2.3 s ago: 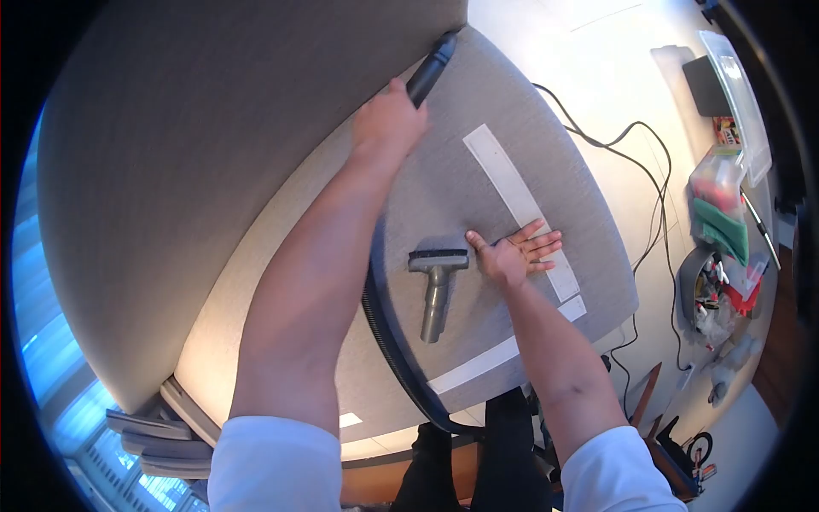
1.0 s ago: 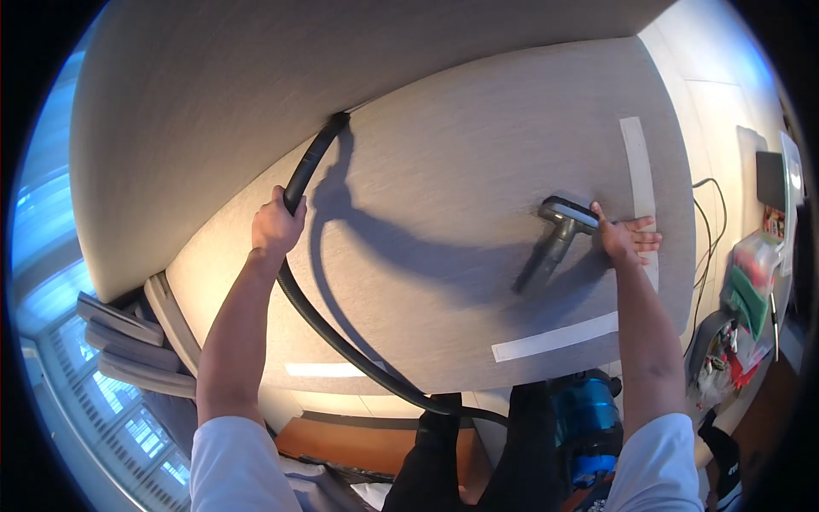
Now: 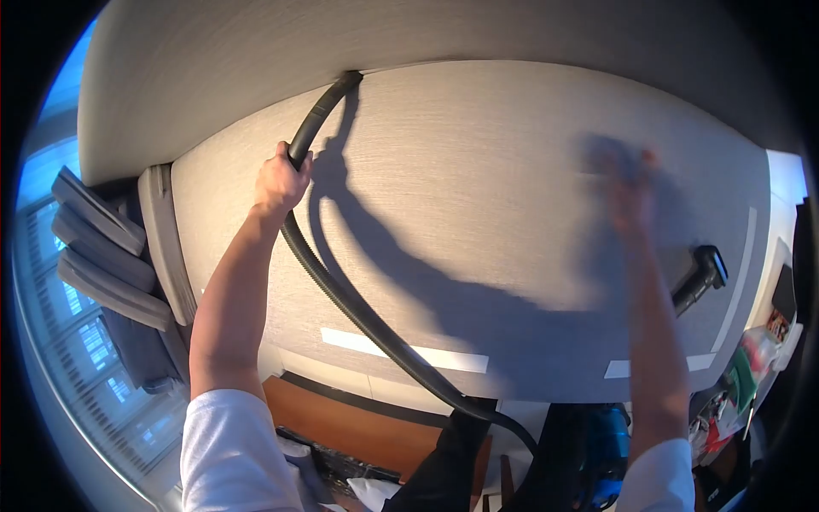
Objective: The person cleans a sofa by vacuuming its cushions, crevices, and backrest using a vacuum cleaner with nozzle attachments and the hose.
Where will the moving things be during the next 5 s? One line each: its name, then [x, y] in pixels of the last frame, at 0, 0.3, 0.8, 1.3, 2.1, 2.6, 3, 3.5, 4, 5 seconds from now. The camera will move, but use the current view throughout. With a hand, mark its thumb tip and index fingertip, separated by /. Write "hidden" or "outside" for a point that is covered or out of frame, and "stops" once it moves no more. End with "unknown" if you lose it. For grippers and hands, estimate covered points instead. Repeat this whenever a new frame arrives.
black vacuum hose with curved handle: [328, 284] [290, 274] [251, 263] [328, 189] [231, 321] [228, 264] [232, 234] [225, 214] [251, 199] [419, 238]
left hand: [310, 154]/[291, 156] [265, 168]/[252, 171] [220, 177]/[214, 187] [232, 137]/[241, 136] [211, 297]/[213, 298] [185, 222]/[190, 227] [167, 180]/[177, 185] [184, 176]/[189, 178] [228, 164]/[235, 168] [368, 131]/[371, 149]
right hand: [620, 168]/[649, 145] [410, 105]/[483, 70] unknown

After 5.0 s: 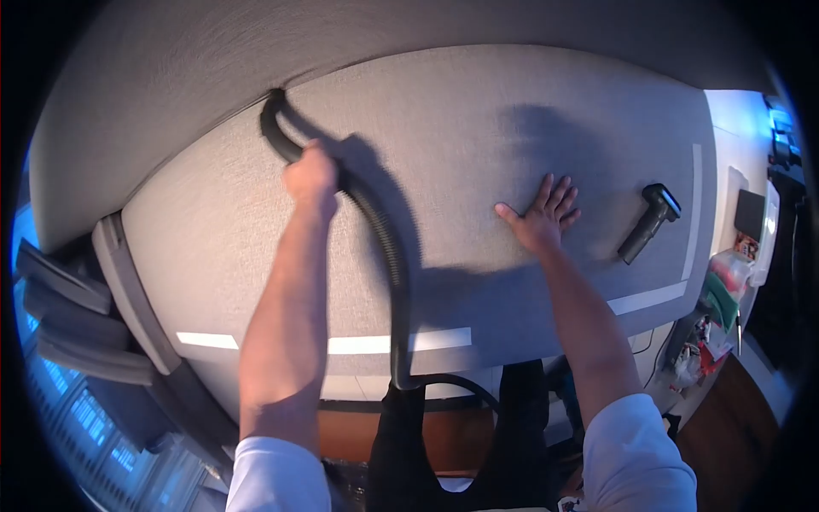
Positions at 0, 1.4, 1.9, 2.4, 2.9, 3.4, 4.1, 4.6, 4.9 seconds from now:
black vacuum hose with curved handle: [381, 230] outside hidden hidden [575, 498] [634, 430] [742, 441] [663, 444] [651, 444]
grey upholstery brush nozzle: [651, 218] [732, 477] hidden hidden [682, 431] [706, 332] [750, 389] [757, 351] [762, 354]
left hand: [316, 139]/[320, 155] outside unknown
right hand: [497, 207]/[553, 176] [720, 489]/[709, 492] unknown

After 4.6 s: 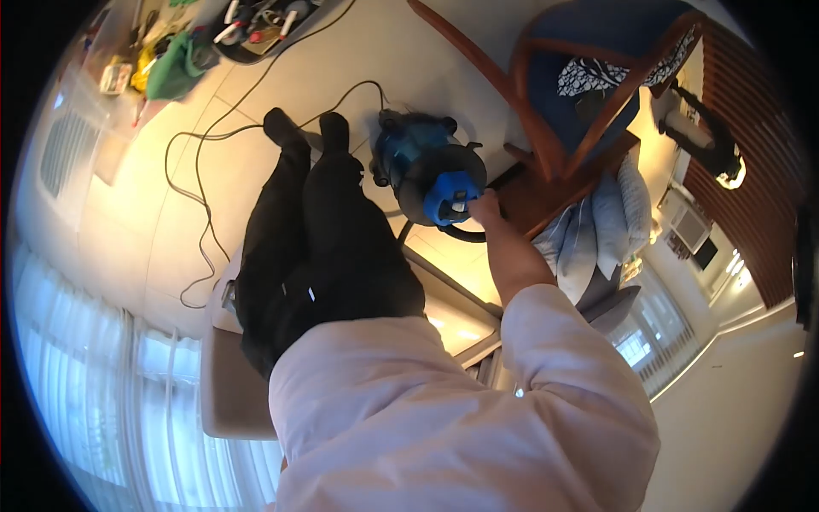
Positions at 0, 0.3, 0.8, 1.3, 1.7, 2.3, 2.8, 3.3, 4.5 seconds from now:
black vacuum hose with curved handle: [404, 233] [410, 237] [418, 242] [283, 373] [284, 391] [246, 416] [239, 471] [249, 472] [286, 452]
grey upholstery brush nozzle: [230, 297] [229, 309] [226, 330] [238, 342] [235, 369] [202, 407] [218, 473] [228, 474] [277, 459]
blue and black canister vacuum cleaner: [427, 169] [432, 167] [428, 159] [348, 135] [237, 174] hidden hidden [265, 243] [265, 243]
left hand: [272, 341]/[269, 340] [281, 322]/[274, 322] [291, 372]/[285, 369] [311, 378]/[313, 373] [297, 390]/[306, 384] [246, 417]/[256, 413] [233, 473]/[245, 470] [246, 472]/[254, 472] [279, 455]/[290, 450]
right hand: [466, 197]/[487, 189] [444, 214]/[463, 194] [444, 201]/[451, 188] [383, 198]/[385, 173] [277, 196]/[275, 170] [217, 190]/[208, 184] [51, 282]/[54, 264] [104, 370]/[102, 361] [252, 436]/[252, 441]

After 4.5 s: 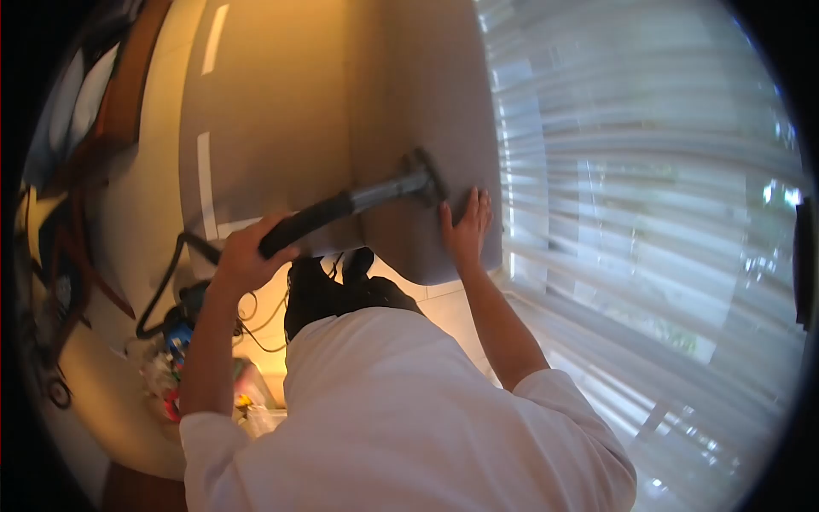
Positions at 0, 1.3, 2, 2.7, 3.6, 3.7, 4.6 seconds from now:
black vacuum hose with curved handle: [294, 228] [327, 105] [414, 52] [434, 3] outside outside outside
grey upholstery brush nozzle: [416, 182] [434, 122] [497, 78] [481, 36] [495, 15] [453, 14] outside
left hand: [298, 250]/[290, 215] [324, 123]/[317, 97] [408, 62]/[404, 41] [429, 16]/[413, 6] outside outside outside
right hand: [448, 206]/[482, 190] [447, 166]/[490, 173] [452, 120]/[492, 133] [452, 75]/[480, 80] [444, 50]/[473, 51] [443, 43]/[473, 45] [421, 4]/[459, 9]

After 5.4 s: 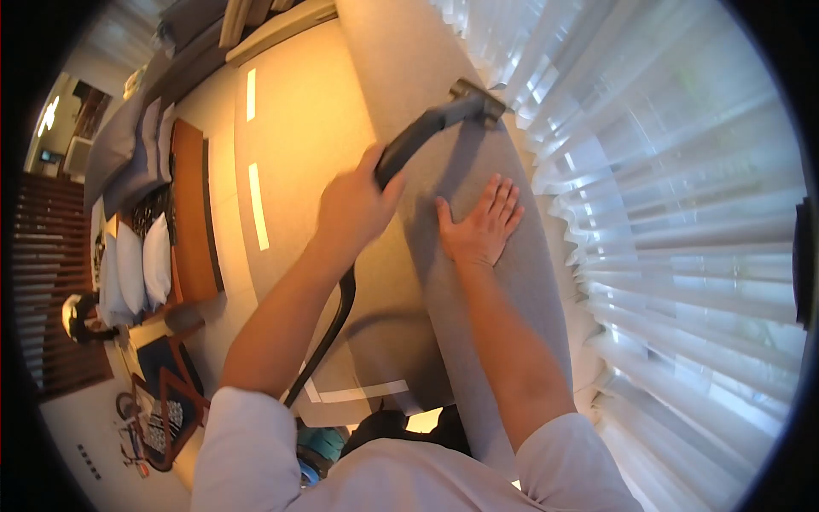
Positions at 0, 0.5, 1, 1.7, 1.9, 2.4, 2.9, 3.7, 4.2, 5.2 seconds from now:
black vacuum hose with curved handle: [397, 154] [336, 134] [338, 337] [411, 456] [389, 477] [391, 509] [402, 509] [400, 503] [410, 473] [425, 488]
grey upholstery brush nozzle: [473, 105] [384, 73] [366, 238] [435, 404] [407, 428] [436, 477] [434, 479] [456, 450] [435, 418] [445, 430]
left hand: [396, 179]/[373, 154] [345, 154]/[323, 145] [338, 345]/[351, 348] [413, 468]/[421, 457] [410, 460]/[420, 453] [426, 505]/[430, 499] [431, 500]/[438, 493] [430, 488]/[433, 481] [431, 453]/[436, 449] [440, 467]/[446, 465]
right hand: [441, 201]/[499, 174] [438, 201]/[481, 174] [432, 203]/[474, 178] [451, 382]/[472, 336] [466, 436]/[473, 412] [478, 468]/[481, 455] [467, 467]/[477, 455] [468, 458]/[467, 453] stops

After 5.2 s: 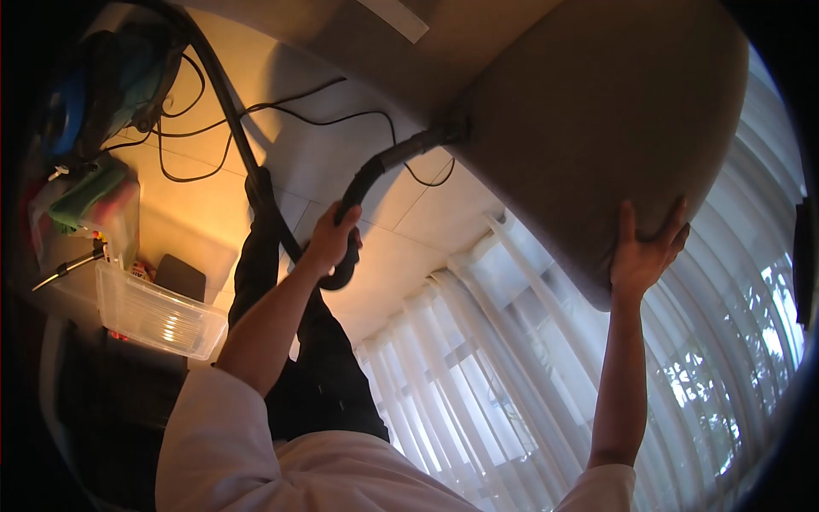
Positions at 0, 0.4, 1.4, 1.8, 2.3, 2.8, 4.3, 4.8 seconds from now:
black vacuum hose with curved handle: [284, 237] [286, 251] [462, 208] [622, 170] [567, 214] [564, 111] [494, 64] [503, 39]
grey upholstery brush nozzle: [447, 133] [484, 152] [626, 170] [765, 125] [713, 114] [660, 98] [591, 0] outside
left hand: [363, 200]/[358, 205] [379, 230]/[376, 229] [476, 231]/[460, 215] [705, 103]/[674, 101] [636, 139]/[594, 127] [587, 138]/[549, 121] [532, 13]/[507, 18] outside/[521, 5]
right hand: [623, 201]/[686, 199] [621, 201]/[685, 199] [645, 208]/[691, 214] [647, 208]/[688, 211] [685, 149]/[709, 138] [690, 113]/[713, 105] [688, 101]/[711, 90] [688, 104]/[709, 90]

